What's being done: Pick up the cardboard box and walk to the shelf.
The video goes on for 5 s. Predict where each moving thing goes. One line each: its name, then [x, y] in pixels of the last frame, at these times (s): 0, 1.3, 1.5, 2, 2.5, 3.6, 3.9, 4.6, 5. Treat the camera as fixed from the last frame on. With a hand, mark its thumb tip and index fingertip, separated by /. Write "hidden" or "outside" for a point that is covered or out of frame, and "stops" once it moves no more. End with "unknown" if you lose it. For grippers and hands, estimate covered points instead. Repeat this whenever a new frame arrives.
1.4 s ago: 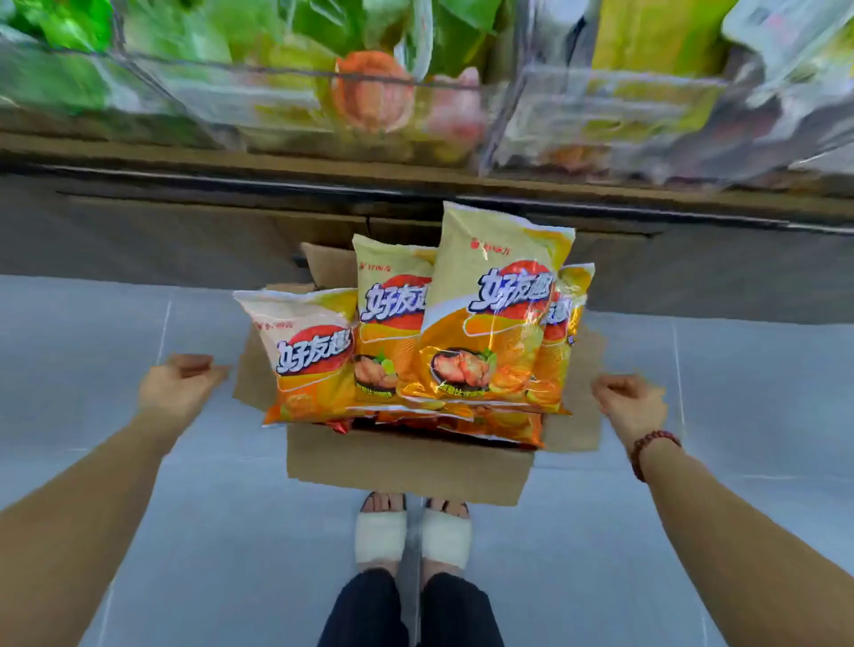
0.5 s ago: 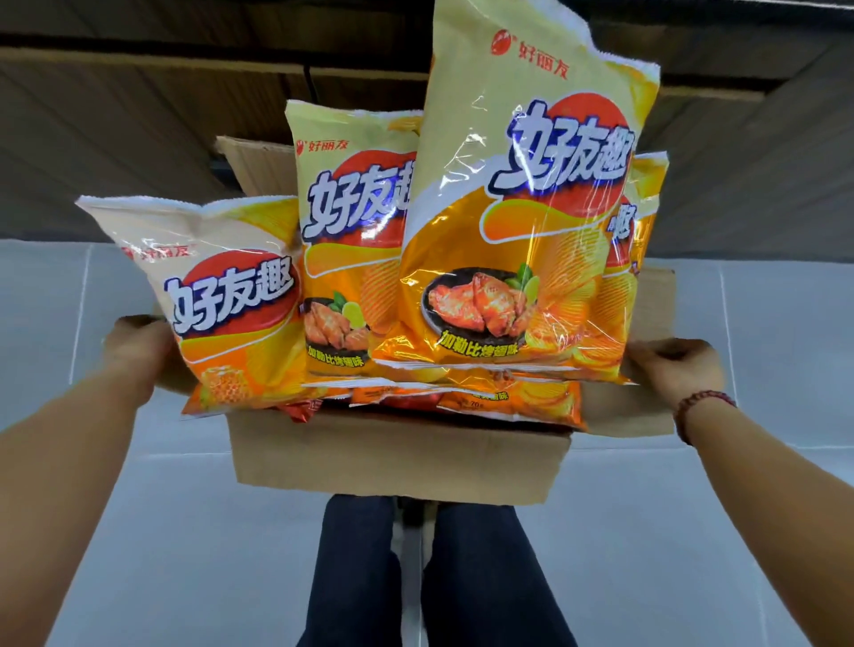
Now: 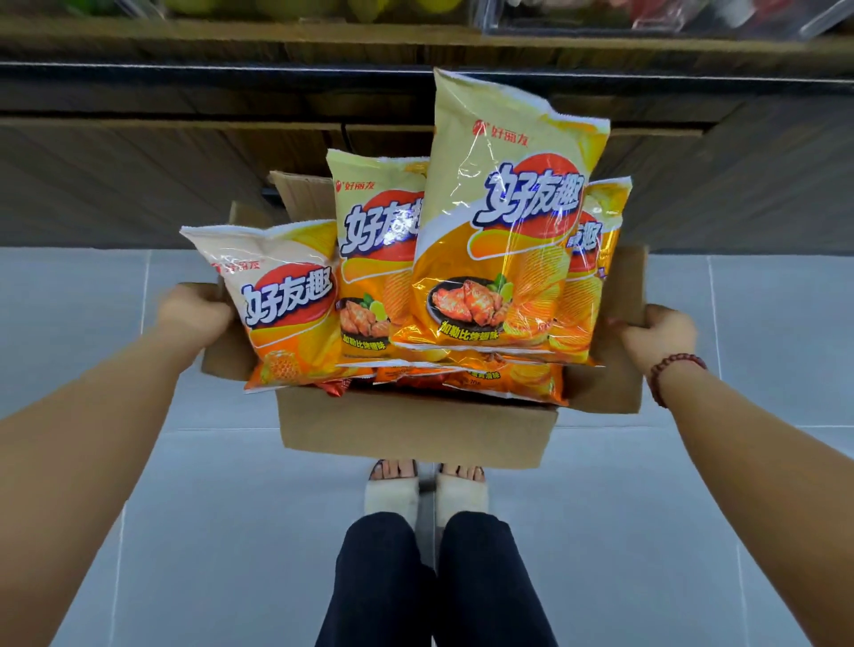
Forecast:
open cardboard box: [422, 350] outside hidden hidden hidden hidden hidden outside outside
yellow-orange chicken flavor chip bag: [504, 224] outside hidden hidden hidden hidden outside outside outside
yellow-orange chicken flavor chip bag: [379, 260] [824, 486] outside hidden hidden hidden outside outside outside
cream-orange honey butter chip bag: [283, 304] [561, 468] outside hidden hidden hidden outside outside outside
yellow-orange chicken flavor chip bag: [590, 271] outside outside hidden hidden hidden hidden outside outside
left hand: [240, 290]/[229, 298] [438, 344]/[425, 362] [723, 370]/[718, 418] unknown
right hand: [611, 319]/[619, 328] outside outside unknown

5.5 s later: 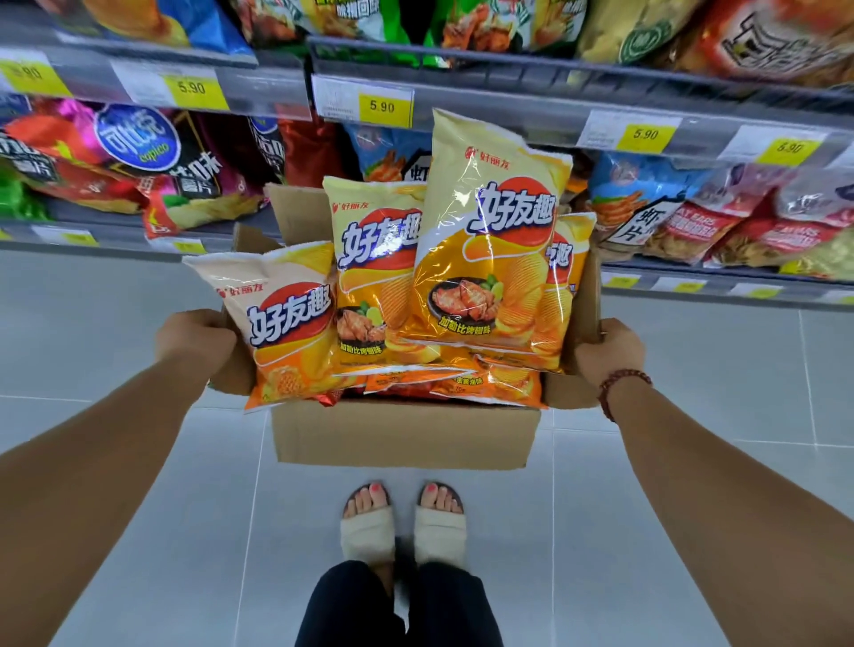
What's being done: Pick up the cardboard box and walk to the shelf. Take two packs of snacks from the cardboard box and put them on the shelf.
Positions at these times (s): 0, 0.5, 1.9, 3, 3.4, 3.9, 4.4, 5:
open cardboard box: [407, 354] [436, 321] [436, 321] [436, 321] hidden hidden hidden hidden
yellow-orange chicken flavor chip bag: [487, 237] [491, 248] [523, 245] hidden hidden hidden hidden hidden
cream-orange honey butter chip bag: [283, 324] [240, 286] [240, 286] [240, 286] hidden hidden hidden hidden
yellow-orange chicken flavor chip bag: [560, 291] [578, 278] [578, 278] [578, 278] hidden hidden hidden hidden
left hand: [219, 339]/[237, 329] [231, 280]/[241, 284] [390, 277]/[353, 250] unknown
right hand: [588, 345]/[584, 337] [598, 266]/[594, 273] [523, 286]/[522, 270] unknown

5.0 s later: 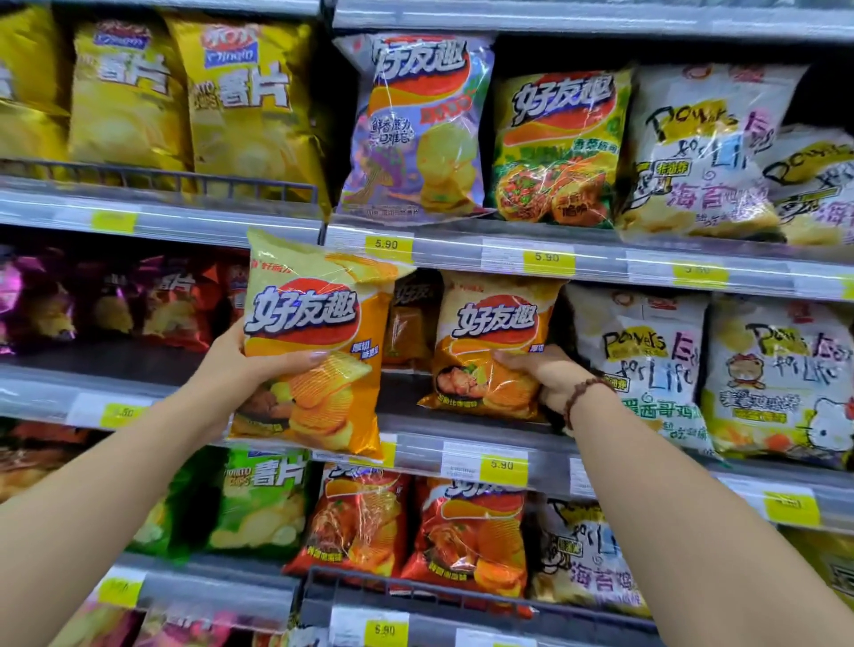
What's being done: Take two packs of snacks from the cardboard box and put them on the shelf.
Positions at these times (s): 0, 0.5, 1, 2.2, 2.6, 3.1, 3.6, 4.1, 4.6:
yellow-orange chicken flavor chip bag: [488, 344] [480, 339] [496, 338] [537, 313] hidden hidden hidden hidden hidden
yellow-orange chicken flavor chip bag: [315, 347] [318, 365] [339, 347] [473, 346] [498, 346] [499, 344] [515, 347] stops
left hand: [324, 364]/[306, 320] [326, 380]/[324, 347] [356, 333]/[354, 325] [483, 310]/[464, 324] [507, 316]/[461, 308] [507, 342]/[473, 334] [431, 353]/[413, 354] [312, 577]/[311, 578] outside
right hand: [483, 353]/[500, 346] [475, 347]/[484, 343] [491, 333]/[530, 337] [492, 322]/[514, 329] [499, 326]/[540, 323] [509, 337]/[551, 336] [510, 353]/[568, 349] [410, 591]/[454, 583] outside

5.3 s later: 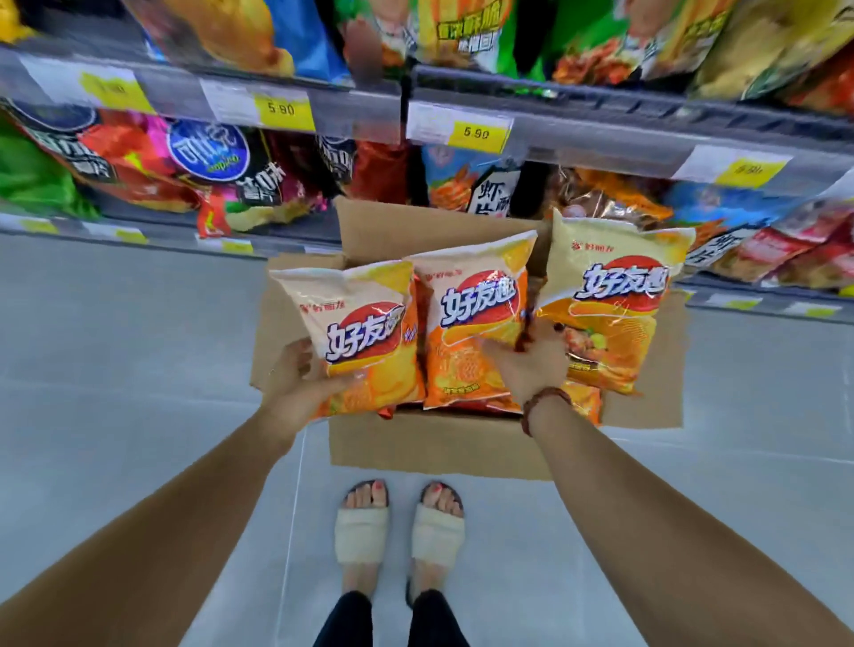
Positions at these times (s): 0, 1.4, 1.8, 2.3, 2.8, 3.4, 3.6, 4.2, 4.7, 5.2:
cream-orange honey butter chip bag: [358, 336] [139, 228] hidden hidden hidden hidden hidden hidden hidden hidden
cream-orange honey butter chip bag: [474, 320] [523, 247] hidden hidden hidden hidden hidden hidden hidden hidden
left hand: [374, 375]/[332, 343] [159, 341]/[209, 195] unknown
right hand: [467, 336]/[504, 337] [479, 269]/[559, 175] unknown

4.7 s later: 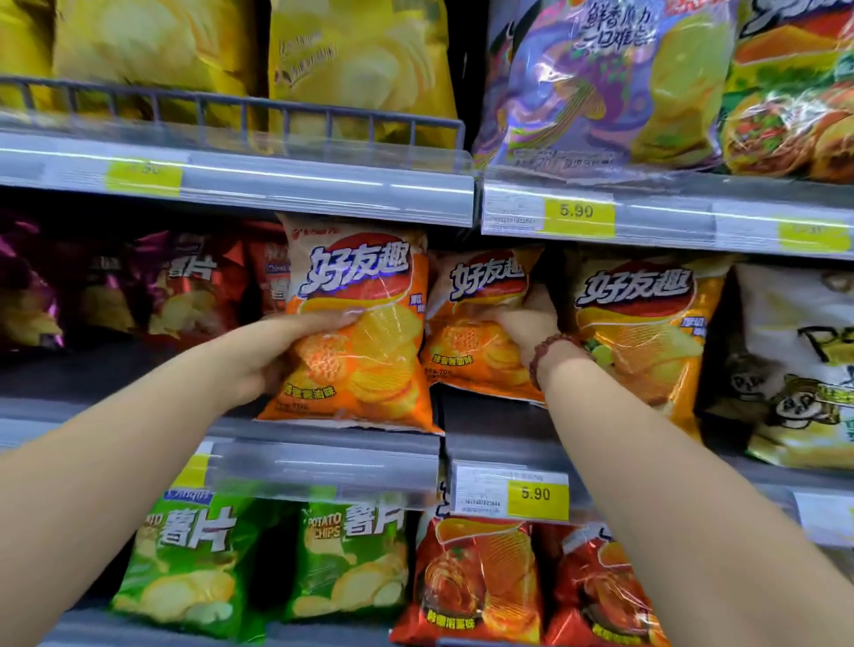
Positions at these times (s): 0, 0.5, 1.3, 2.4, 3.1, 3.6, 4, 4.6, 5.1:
cream-orange honey butter chip bag: [355, 324] [372, 326] [402, 326] [497, 332] [504, 337] [504, 329] [549, 368] hidden hidden
cream-orange honey butter chip bag: [483, 320] [481, 313] [505, 322] hidden hidden hidden hidden hidden hidden
left hand: [356, 331]/[365, 322] [381, 321]/[369, 315] [433, 305]/[403, 312] [530, 324]/[506, 320] [492, 294]/[456, 269] [472, 330]/[452, 326] [509, 475]/[491, 468] outside outside
right hand: [466, 306]/[515, 283] [454, 295]/[499, 287] [514, 310]/[543, 302] [502, 335]/[546, 314] [520, 333]/[561, 301] [545, 365]/[583, 349] [618, 541]/[639, 542] outside outside

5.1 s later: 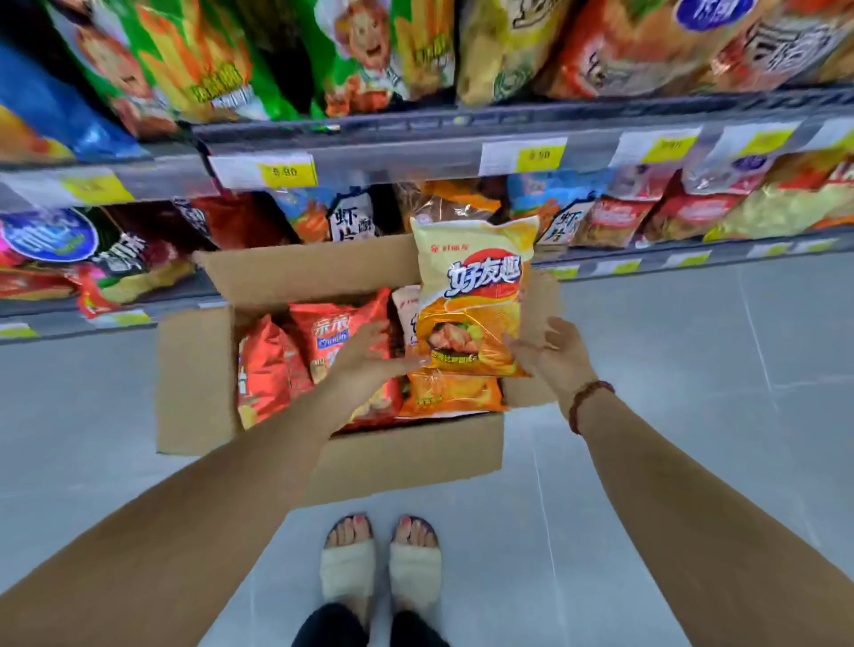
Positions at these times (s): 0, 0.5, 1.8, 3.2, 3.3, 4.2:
yellow-orange chicken flavor chip bag: [471, 296] [477, 319] hidden hidden hidden hidden
cream-orange honey butter chip bag: [447, 384] [447, 384] [429, 307] hidden hidden hidden
left hand: [434, 366]/[393, 328] [465, 339]/[448, 307] [460, 362]/[434, 296] unknown
right hand: [489, 334]/[534, 322] [465, 340]/[492, 321] [564, 381]/[553, 339] unknown

